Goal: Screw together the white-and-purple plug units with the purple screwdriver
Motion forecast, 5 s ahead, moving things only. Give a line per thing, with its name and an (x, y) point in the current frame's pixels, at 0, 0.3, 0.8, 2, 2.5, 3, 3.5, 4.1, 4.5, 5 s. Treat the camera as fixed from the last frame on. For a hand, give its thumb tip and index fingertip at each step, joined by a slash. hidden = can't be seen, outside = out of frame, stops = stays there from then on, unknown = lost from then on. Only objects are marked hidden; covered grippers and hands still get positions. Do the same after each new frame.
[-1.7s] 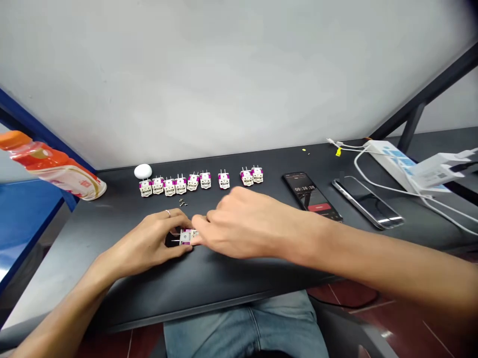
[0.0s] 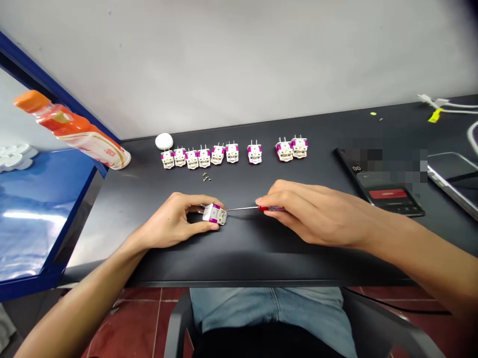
right hand: (268, 210)/(259, 213) (266, 210)/(257, 214) (267, 212)/(258, 216) (256, 209)/(239, 203) (250, 215)/(238, 207) (252, 210)/(238, 198) stops

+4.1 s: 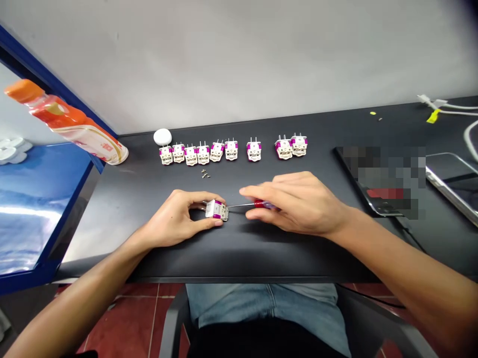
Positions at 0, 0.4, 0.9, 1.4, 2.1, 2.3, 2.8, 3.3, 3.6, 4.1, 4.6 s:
purple screwdriver: (260, 204) (259, 204) (258, 202) (263, 198) (279, 175) (280, 175) (282, 176) (280, 205) (277, 206) (246, 196) (221, 193)
white-and-purple plug unit: (217, 210) (217, 209) (217, 209) (218, 207) (221, 203) (221, 203) (221, 203) (225, 205) (225, 204) (227, 205) (229, 210)
left hand: (225, 222)/(226, 206) (225, 221)/(227, 205) (224, 220)/(227, 206) (225, 216)/(227, 200) (209, 173)/(212, 175) (211, 174)/(212, 176) (215, 169)/(210, 181) (230, 220)/(217, 213) (230, 220)/(223, 215) (236, 211)/(220, 209) (230, 208)/(222, 207)
right hand: (248, 211)/(241, 198) (250, 210)/(240, 198) (250, 210)/(239, 197) (247, 194)/(242, 189) (274, 168)/(271, 176) (273, 168)/(270, 176) (279, 169)/(275, 177) (274, 196)/(271, 207) (272, 200)/(267, 209) (245, 198)/(238, 206) (219, 195)/(233, 196)

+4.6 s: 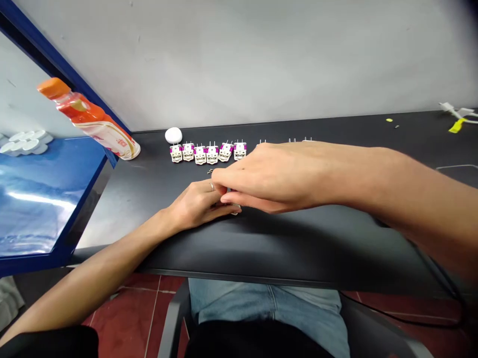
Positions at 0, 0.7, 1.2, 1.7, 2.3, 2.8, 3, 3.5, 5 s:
purple screwdriver: (230, 192) (257, 182) (279, 174) (288, 178) (274, 180) (267, 183) (264, 184) (244, 185) (229, 191)
white-and-purple plug unit: (235, 210) (234, 206) (234, 204) (236, 203) (235, 201) (238, 204) (238, 204) (237, 202) (228, 199)
small metal screw: hidden hidden (259, 192) (268, 192) (246, 197) hidden hidden hidden hidden
left hand: (237, 208)/(229, 206) (227, 213)/(228, 209) (234, 210)/(236, 198) (238, 210)/(239, 196) (242, 207)/(246, 194) (243, 207)/(244, 204) (243, 208)/(243, 205) (243, 205)/(238, 206) (235, 205)/(236, 199)
right hand: (228, 194)/(242, 195) (227, 198)/(240, 212) (267, 168)/(269, 176) (278, 171)/(278, 180) (259, 170)/(258, 180) (248, 176)/(249, 186) (244, 182)/(244, 189) (241, 189)/(227, 192) (232, 194)/(217, 192)

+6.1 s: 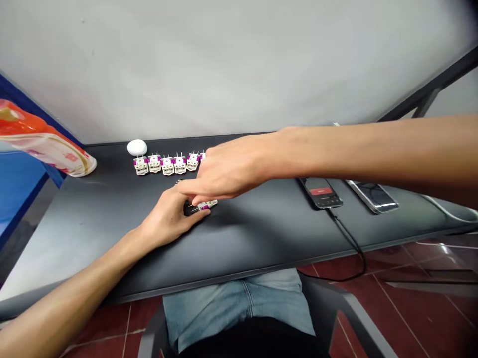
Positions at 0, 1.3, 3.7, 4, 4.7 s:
purple screwdriver: hidden hidden (221, 188) (253, 170) (316, 135)
white-and-purple plug unit: (205, 205) (207, 204) (214, 204) (219, 204) (244, 157)
left hand: (208, 206)/(205, 200) (208, 207)/(204, 202) (211, 207)/(216, 198) (213, 207)/(219, 198) (245, 164)/(250, 149)

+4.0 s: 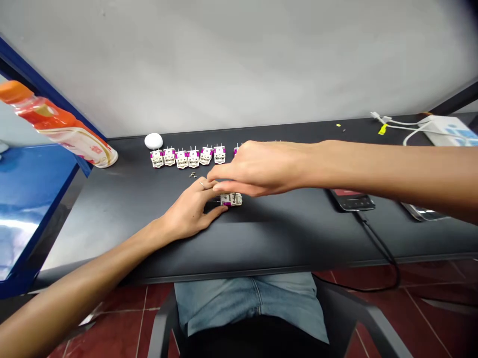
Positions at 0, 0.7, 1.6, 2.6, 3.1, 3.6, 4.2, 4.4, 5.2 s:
purple screwdriver: (269, 166) (346, 128) (325, 119) (203, 155) (225, 174) (227, 200) (227, 203) (229, 202) (223, 209)
white-and-purple plug unit: (231, 200) (260, 152) (252, 156) stops
white-and-purple plug unit: hidden (271, 153) (256, 210) (211, 216) (217, 217) (221, 219) stops
left hand: (224, 202)/(231, 193) (260, 159)/(266, 144) (262, 217)/(249, 199) (193, 184)/(195, 173) (212, 201)/(214, 203) (224, 221)/(218, 220) (221, 218)/(222, 218) stops
right hand: (221, 188)/(226, 188) (337, 130)/(334, 129) (323, 113)/(333, 96) (203, 158)/(200, 153) (229, 178)/(210, 169) (233, 208)/(204, 204) (233, 209)/(209, 213) (238, 207)/(212, 213) (231, 214)/(199, 215)

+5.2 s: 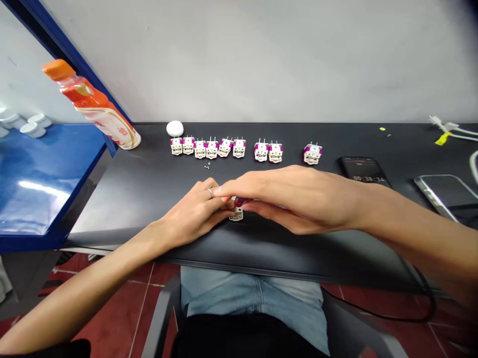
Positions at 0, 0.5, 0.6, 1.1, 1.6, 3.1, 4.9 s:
purple screwdriver: (240, 201) (241, 196) (243, 194) (235, 196) hidden (364, 200) (263, 189)
white-and-purple plug unit: (236, 211) (234, 209) (236, 208) (236, 208) (234, 210) (303, 212) (244, 198)
left hand: (232, 211)/(231, 210) (231, 206)/(235, 205) (231, 207)/(235, 207) (231, 207)/(233, 203) (229, 207)/(232, 205) (289, 216)/(297, 205) (239, 203)/(245, 191)
right hand: (247, 208)/(215, 204) (244, 202)/(222, 198) (245, 201)/(222, 196) (238, 198)/(229, 195) (233, 198)/(220, 199) (353, 192)/(344, 194) (251, 198)/(238, 192)

